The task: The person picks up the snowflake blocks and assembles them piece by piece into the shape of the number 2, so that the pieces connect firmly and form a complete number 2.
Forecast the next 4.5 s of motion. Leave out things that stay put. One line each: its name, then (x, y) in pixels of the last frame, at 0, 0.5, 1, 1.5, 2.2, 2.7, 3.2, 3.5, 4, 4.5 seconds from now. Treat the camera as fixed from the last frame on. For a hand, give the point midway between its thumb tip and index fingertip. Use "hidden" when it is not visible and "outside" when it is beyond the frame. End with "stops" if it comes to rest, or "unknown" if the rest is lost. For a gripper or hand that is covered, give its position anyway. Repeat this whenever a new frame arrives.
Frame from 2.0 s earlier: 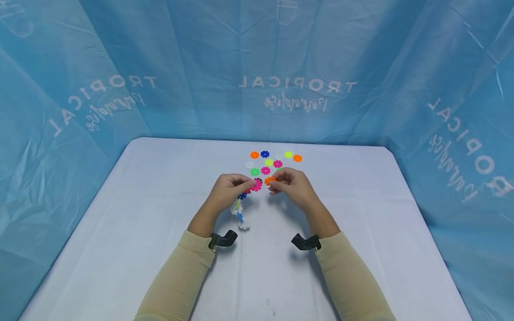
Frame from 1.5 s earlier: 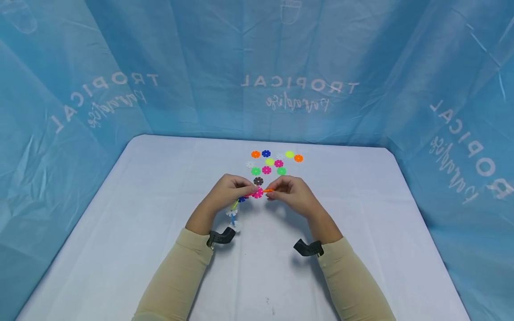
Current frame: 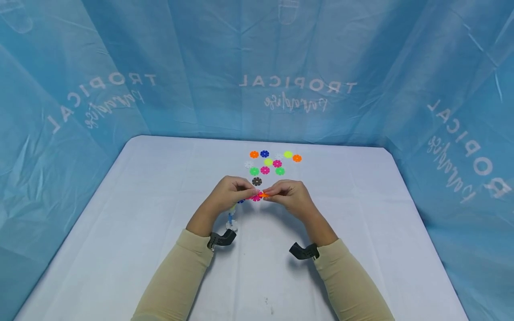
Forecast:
multicolored snowflake block chain: (239, 202) (242, 198) (241, 190) (240, 187) (241, 188) (243, 189) (243, 189) (244, 196) stops
green snowflake block: (279, 171) (279, 171) (279, 171) (279, 171) (280, 171) (280, 172) (281, 183) (281, 189) stops
right hand: (260, 196) (262, 192) (264, 190) (267, 186) (275, 171) (272, 173) (276, 179) (277, 186) stops

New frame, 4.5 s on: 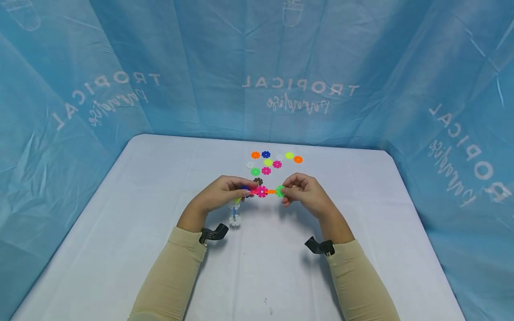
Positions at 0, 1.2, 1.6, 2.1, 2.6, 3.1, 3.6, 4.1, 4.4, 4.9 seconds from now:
orange snowflake block: (271, 192) (268, 191) (269, 195) (270, 191) (268, 189) (265, 190) (268, 189) (270, 190) (264, 192) (260, 187)
right hand: (276, 188) (264, 191) (265, 194) (269, 189) (264, 191) (261, 191) (263, 190) (263, 189) (261, 190) (272, 184)

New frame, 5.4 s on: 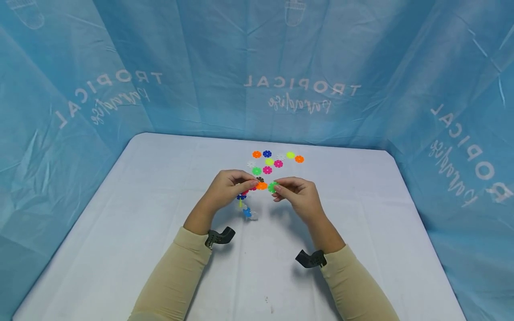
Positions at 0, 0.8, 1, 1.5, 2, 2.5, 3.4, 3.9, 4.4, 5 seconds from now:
multicolored snowflake block chain: (241, 197) (244, 200) (245, 201) (244, 203) (243, 210) (240, 209) (234, 206) (235, 208) stops
orange snowflake block: (262, 186) (264, 189) (265, 189) (265, 190) (261, 196) (257, 189) (250, 186) (252, 188) (251, 190) (253, 192)
green snowflake block: (273, 187) (273, 191) (273, 190) (272, 191) (268, 192) (264, 187) (258, 183) (258, 185) (259, 186) (260, 189)
dark brown snowflake block: (260, 179) (260, 179) (260, 179) (260, 179) (260, 179) (260, 179) (262, 179) (263, 180) (271, 181) (269, 186)
left hand: (252, 184) (256, 186) (256, 185) (258, 187) (260, 191) (255, 186) (248, 182) (249, 183) (250, 184) (251, 187)
right hand: (269, 185) (268, 187) (268, 186) (266, 188) (264, 189) (289, 173) (258, 178) (256, 183) (265, 182) (264, 187)

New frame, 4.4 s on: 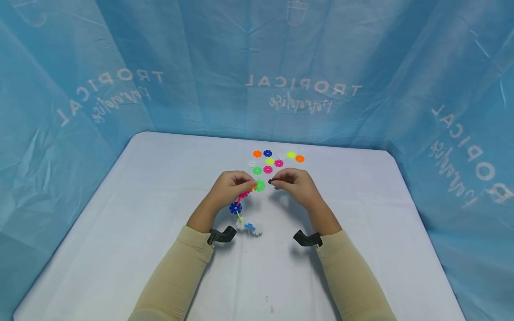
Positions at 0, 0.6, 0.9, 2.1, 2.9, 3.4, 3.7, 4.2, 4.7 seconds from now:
multicolored snowflake block chain: (235, 208) (235, 210) (234, 210) (236, 215) (234, 216) (233, 218) (233, 218) (235, 212) (236, 210)
orange snowflake block: (252, 189) (254, 191) (254, 193) (253, 198) (250, 198) (250, 200) (250, 200) (252, 194) (253, 193)
green snowflake block: (259, 185) (261, 188) (261, 191) (261, 195) (259, 195) (258, 197) (259, 198) (259, 191) (261, 190)
dark brown snowflake block: (271, 181) (270, 186) (269, 190) (268, 193) (267, 192) (266, 193) (267, 194) (267, 187) (269, 186)
pink snowflake block: (268, 169) (268, 169) (268, 169) (268, 169) (268, 169) (268, 171) (272, 174) (283, 182) (280, 184)
left hand: (251, 184) (252, 186) (252, 189) (254, 193) (251, 192) (251, 194) (252, 195) (253, 190) (253, 189)
right hand: (266, 182) (265, 187) (264, 190) (263, 194) (263, 168) (261, 172) (264, 175) (277, 177) (272, 179)

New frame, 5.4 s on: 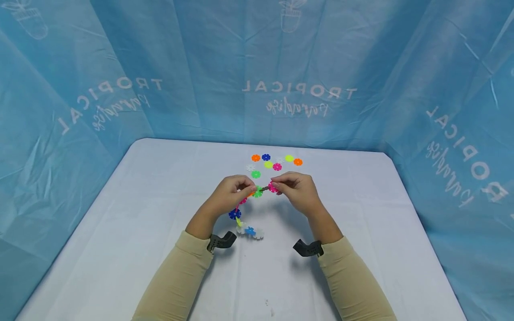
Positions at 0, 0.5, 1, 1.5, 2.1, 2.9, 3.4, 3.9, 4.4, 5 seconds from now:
multicolored snowflake block chain: (234, 214) (236, 215) (232, 216) (231, 220) (227, 222) (224, 221) (223, 222) stops
green snowflake block: (258, 192) (258, 194) (255, 199) (251, 203) (245, 200) (241, 198) (241, 198) (244, 200) stops
dark brown snowflake block: (265, 188) (266, 191) (261, 194) (257, 194) (252, 194) (248, 192) (248, 193) (251, 195) stops
pink snowflake block: (273, 187) (274, 191) (269, 193) (268, 197) (260, 190) (255, 187) (255, 187) (258, 189) (258, 191) (258, 194)
green snowflake block: (255, 175) (255, 175) (255, 175) (255, 175) (255, 175) (256, 174) (257, 175) (269, 181) (269, 188) (269, 191)
right hand: (268, 183) (267, 185) (263, 188) (259, 190) (262, 181) (250, 173) (253, 175) (264, 181) (263, 188) (261, 191)

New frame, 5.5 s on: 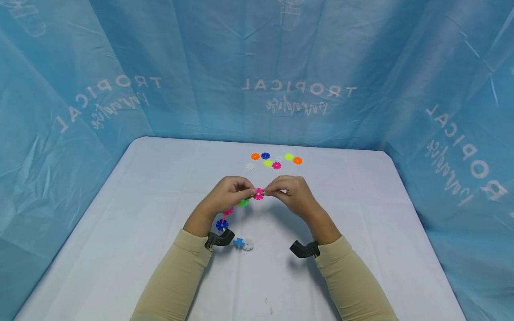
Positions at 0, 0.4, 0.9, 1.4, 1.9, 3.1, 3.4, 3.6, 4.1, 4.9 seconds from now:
pink snowflake block: (276, 165) (276, 165) (276, 165) (276, 165) (276, 164) (276, 177) (272, 180) (272, 181) stops
right hand: (260, 192) (260, 192) (259, 192) (279, 170) (270, 164) (271, 173) (267, 177) stops

